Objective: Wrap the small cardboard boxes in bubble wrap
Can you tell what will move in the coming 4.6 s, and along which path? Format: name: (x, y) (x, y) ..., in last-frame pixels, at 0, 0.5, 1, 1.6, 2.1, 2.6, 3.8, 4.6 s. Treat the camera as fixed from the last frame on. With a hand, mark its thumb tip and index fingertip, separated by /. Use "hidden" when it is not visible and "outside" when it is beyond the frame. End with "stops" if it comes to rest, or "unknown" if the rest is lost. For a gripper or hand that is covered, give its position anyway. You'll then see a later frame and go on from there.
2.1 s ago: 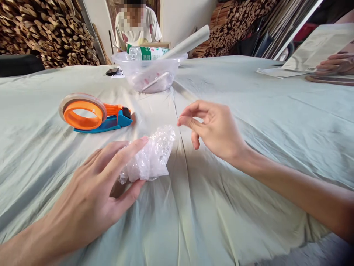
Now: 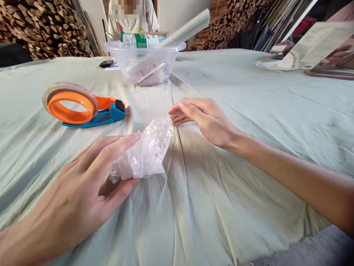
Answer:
bubble wrap sheet: (145, 151) (145, 153) (145, 152) (144, 153) (140, 170) (151, 191) (148, 203) (151, 196)
left hand: (129, 168)/(139, 137) (128, 169)/(139, 138) (139, 169)/(145, 134) (130, 171)/(138, 136) unknown
right hand: (175, 98)/(171, 118) (175, 111)/(178, 131) (181, 132)/(176, 129) (177, 122)/(173, 121) (182, 133)/(149, 112) (191, 221)/(137, 182) (154, 170)/(144, 136) (149, 148)/(145, 120)

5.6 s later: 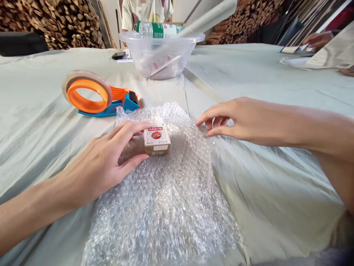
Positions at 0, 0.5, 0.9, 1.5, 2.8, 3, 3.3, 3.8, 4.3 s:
bubble wrap sheet: (163, 191) (163, 191) (163, 191) (163, 191) (169, 187) (170, 189) stops
strip of clear tape: hidden hidden hidden (203, 88) (234, 80) (233, 77) (233, 80) (232, 96) (248, 72)
left hand: (145, 152)/(152, 128) (147, 153)/(151, 129) (148, 155)/(147, 131) (146, 153)/(148, 122) (132, 125)/(138, 123) (130, 125)/(139, 121) (132, 129)/(140, 120) (132, 132)/(142, 126) (128, 132)/(142, 127)
right hand: (205, 129)/(196, 131) (212, 144)/(203, 138) (209, 132)/(212, 137) (206, 85)/(213, 79) (232, 73)/(181, 87) (229, 74)/(180, 94) (230, 80)/(184, 95) (225, 92)/(183, 105) (263, 46)/(196, 100)

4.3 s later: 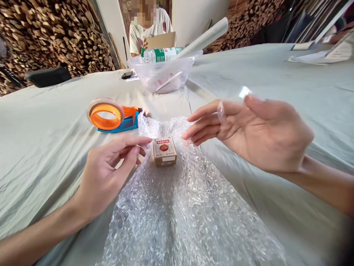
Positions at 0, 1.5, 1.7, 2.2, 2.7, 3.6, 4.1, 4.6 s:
bubble wrap sheet: (180, 199) (169, 198) (169, 198) (172, 199) (174, 199) (180, 199) (179, 203) (179, 203)
strip of clear tape: (233, 99) (214, 150) (210, 152) (223, 111) (197, 114) (195, 120) (198, 124) (214, 105)
left hand: (140, 147)/(152, 143) (153, 154)/(154, 136) (154, 155)/(158, 142) (151, 155)/(171, 158) (163, 146)/(166, 148) (171, 149)/(169, 142) (167, 147)/(161, 135) (166, 149)/(158, 119)
right hand: (242, 81)/(194, 121) (222, 140)/(165, 132) (214, 143)/(164, 137) (218, 102)/(195, 117) (192, 112)/(179, 136) (190, 117)/(164, 141) (193, 121)/(167, 143) (206, 106)/(178, 122)

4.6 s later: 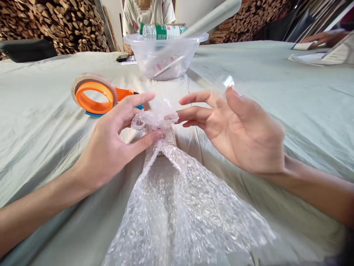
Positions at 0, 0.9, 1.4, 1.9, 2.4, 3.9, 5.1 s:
bubble wrap sheet: (174, 192) (171, 200) (183, 157) (171, 130) (160, 126) (166, 136) (169, 155)
strip of clear tape: (226, 82) (232, 99) (246, 85) (233, 111) (221, 107) (227, 108) (241, 103)
left hand: (163, 135)/(156, 100) (153, 170)/(168, 136) (156, 142)/(150, 147) (157, 139)/(146, 131) (148, 132)/(150, 102) (138, 139)/(169, 128) (168, 177)/(158, 159)
right hand: (214, 84)/(180, 104) (231, 83)/(173, 134) (227, 81)/(200, 138) (244, 91)/(215, 180) (216, 95)/(182, 158) (223, 103)/(194, 164) (237, 93)/(200, 160)

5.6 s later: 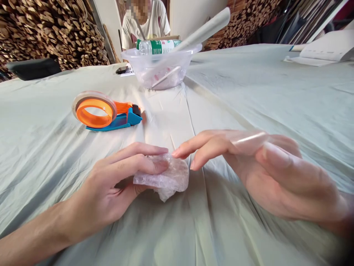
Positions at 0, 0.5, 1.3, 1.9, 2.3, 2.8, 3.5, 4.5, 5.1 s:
bubble wrap sheet: (165, 175) (160, 159) (164, 155) (168, 162) (164, 161) (169, 160) (167, 164) (169, 162) (165, 157)
strip of clear tape: (248, 140) (232, 146) (223, 141) (250, 116) (186, 140) (181, 158) hidden hidden hidden

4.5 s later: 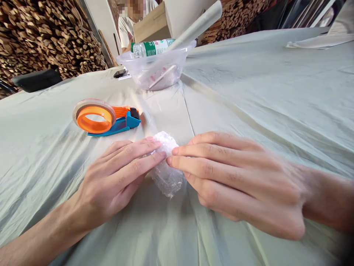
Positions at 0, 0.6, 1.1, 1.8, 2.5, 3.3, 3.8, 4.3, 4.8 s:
bubble wrap sheet: (166, 164) (163, 159) (157, 152) (147, 151) (154, 168) (156, 174) (154, 174) (166, 172) (166, 172)
small cardboard box with red label: hidden hidden hidden (148, 156) (152, 170) (154, 177) (153, 176) hidden hidden
left hand: (144, 165)/(168, 153) (141, 162)/(160, 154) (162, 187)/(158, 144) (152, 156)/(154, 140) (161, 181)/(161, 147) (161, 184)/(163, 151) (160, 183)/(163, 148) (148, 180)/(165, 141) (137, 178)/(162, 158)
right hand: (194, 180)/(196, 189) (183, 170)/(186, 179) (180, 169)/(171, 167) (178, 160)/(153, 146) (171, 179)/(174, 169) (175, 172)/(176, 177) (180, 170)/(180, 178) (178, 165)/(160, 145) (177, 175)/(172, 170)

